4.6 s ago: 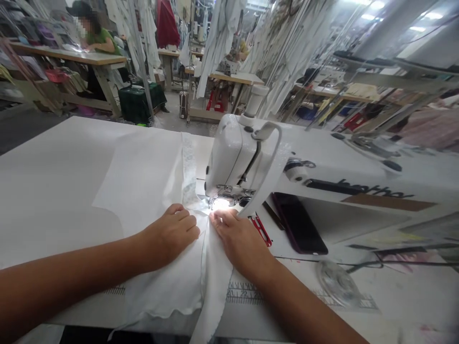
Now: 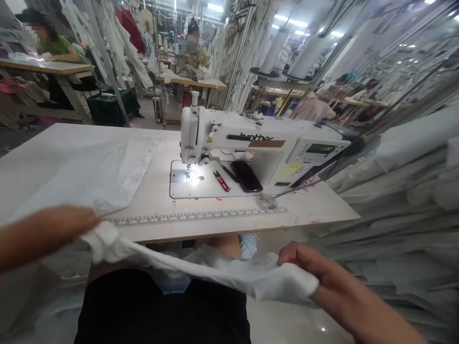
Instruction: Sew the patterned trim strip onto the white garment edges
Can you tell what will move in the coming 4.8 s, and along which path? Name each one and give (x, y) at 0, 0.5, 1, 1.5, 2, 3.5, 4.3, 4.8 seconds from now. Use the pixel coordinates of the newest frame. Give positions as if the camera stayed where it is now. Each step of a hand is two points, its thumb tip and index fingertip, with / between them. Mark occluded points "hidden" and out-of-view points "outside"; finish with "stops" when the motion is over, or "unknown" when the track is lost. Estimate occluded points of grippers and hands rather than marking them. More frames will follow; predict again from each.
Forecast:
white garment with patterned trim: (136, 229) (61, 193) (57, 207) (63, 232) (49, 225) (52, 214) (51, 207) (57, 209)
right hand: (283, 274)/(282, 274) (172, 193)/(169, 170) (173, 199)/(170, 198) (151, 238)/(154, 249) (136, 217)/(132, 218) (135, 234)/(139, 247) (162, 216)/(160, 217) (163, 217)/(168, 199)

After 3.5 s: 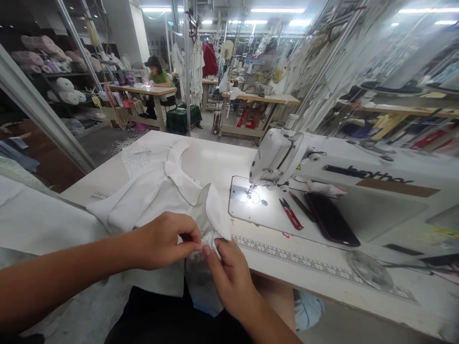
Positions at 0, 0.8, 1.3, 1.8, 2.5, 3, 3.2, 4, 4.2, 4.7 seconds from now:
white garment with patterned trim: (154, 205) (152, 199) (157, 203) (156, 201) (157, 202) (156, 202) (154, 203) (141, 197) (153, 193) (173, 179)
left hand: (197, 245)/(196, 249) (235, 228)/(232, 228) (224, 226)/(224, 227) (228, 243)/(235, 231) (230, 244)/(228, 250) (222, 241)/(223, 235) (221, 241)/(212, 221) (162, 232)/(159, 215) (138, 195)/(141, 194) (153, 173)/(174, 172)
right hand: (207, 247)/(206, 262) (230, 238)/(226, 237) (232, 240)/(239, 221) (232, 243)/(239, 232) (232, 248)/(240, 244) (234, 250)/(235, 239) (233, 247)/(216, 240) (232, 124)/(223, 124) (229, 136)/(227, 137) (237, 227)/(228, 228)

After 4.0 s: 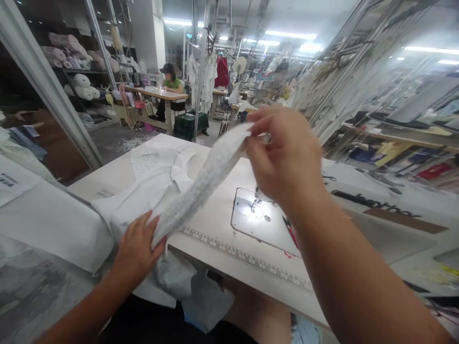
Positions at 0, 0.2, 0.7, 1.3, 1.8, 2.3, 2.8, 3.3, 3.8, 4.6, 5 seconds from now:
white garment with patterned trim: (151, 201) (161, 197) (181, 185) (181, 175) (186, 177) (199, 172) (200, 177) (201, 173) stops
left hand: (164, 237)/(162, 219) (144, 197)/(146, 196) (161, 177)/(181, 178) (219, 224)/(223, 217) (231, 217)/(238, 210) (251, 194)/(252, 197) (244, 217)/(248, 221) (252, 216)/(252, 218) (251, 209)/(248, 216) (255, 219)/(255, 208) (255, 219)/(255, 208)
right hand: (251, 143)/(243, 143) (243, 152)/(241, 152) (241, 241)/(231, 241) (242, 251)/(236, 250) (249, 240)/(239, 238) (247, 240)/(250, 220) (256, 232)/(253, 221) (261, 225)/(254, 218) (269, 221)/(261, 218) (275, 231)/(262, 224) (273, 229)/(261, 215)

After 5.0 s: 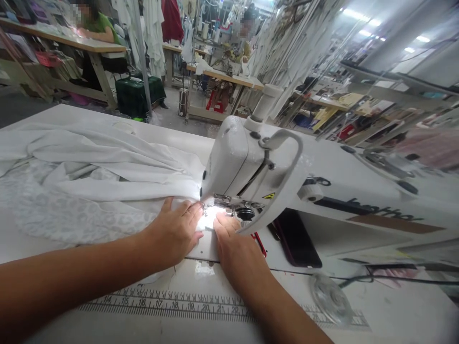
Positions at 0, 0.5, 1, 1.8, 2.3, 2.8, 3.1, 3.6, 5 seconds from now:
white garment with patterned trim: (100, 177) (104, 181) (97, 177) (101, 180) (102, 174) (109, 172) (112, 171) (117, 174) (107, 178)
left hand: (202, 230)/(204, 212) (202, 230)/(204, 212) (200, 231)/(203, 215) (193, 233)/(195, 239) (192, 223)/(190, 233) (189, 215)/(192, 226) (189, 211)/(194, 221) (191, 210)/(200, 217) unknown
right hand: (226, 238)/(212, 218) (224, 235)/(214, 218) (213, 225)/(204, 223) (222, 239)/(207, 227) (224, 233)/(209, 219) (223, 225)/(208, 214) (224, 223)/(211, 220) (225, 223)/(212, 215) (202, 242)/(187, 222)

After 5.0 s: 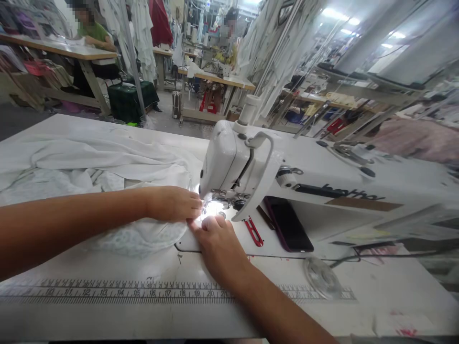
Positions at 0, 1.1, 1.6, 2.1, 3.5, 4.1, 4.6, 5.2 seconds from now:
white garment with patterned trim: (111, 182) (112, 198) (131, 194) (65, 273) (42, 321) (46, 317) (28, 343) (91, 274)
right hand: (204, 236)/(188, 219) (223, 233)/(199, 221) (215, 230)/(197, 219) outside outside outside unknown

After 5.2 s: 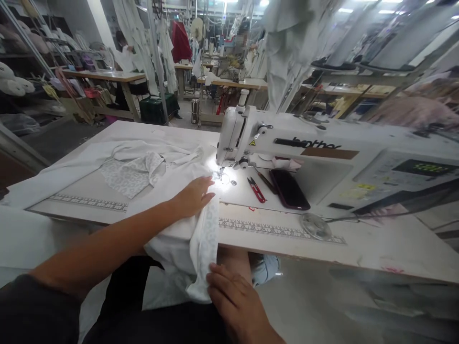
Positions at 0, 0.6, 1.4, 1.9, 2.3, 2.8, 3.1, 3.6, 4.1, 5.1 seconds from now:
white garment with patterned trim: (161, 191) (169, 187) (175, 189) (174, 185) (174, 183) (175, 183) (174, 184) (174, 184) (170, 184) (170, 184)
left hand: (212, 194)/(214, 185) (222, 193)/(222, 193) (217, 183)/(216, 183) (216, 184)/(221, 185) (210, 181)/(220, 181) (211, 185)/(217, 187) (211, 184)/(218, 185) (225, 204)/(228, 188) (221, 223)/(226, 206) (203, 214)/(221, 212)
right hand: (216, 296)/(207, 290) (223, 283)/(213, 288) (225, 263)/(217, 264) (229, 259)/(220, 248) (235, 257)/(228, 252) (235, 260)/(226, 265) (231, 258)/(224, 262) (227, 253)/(220, 252) (223, 252)/(217, 255) (223, 250)/(216, 253)

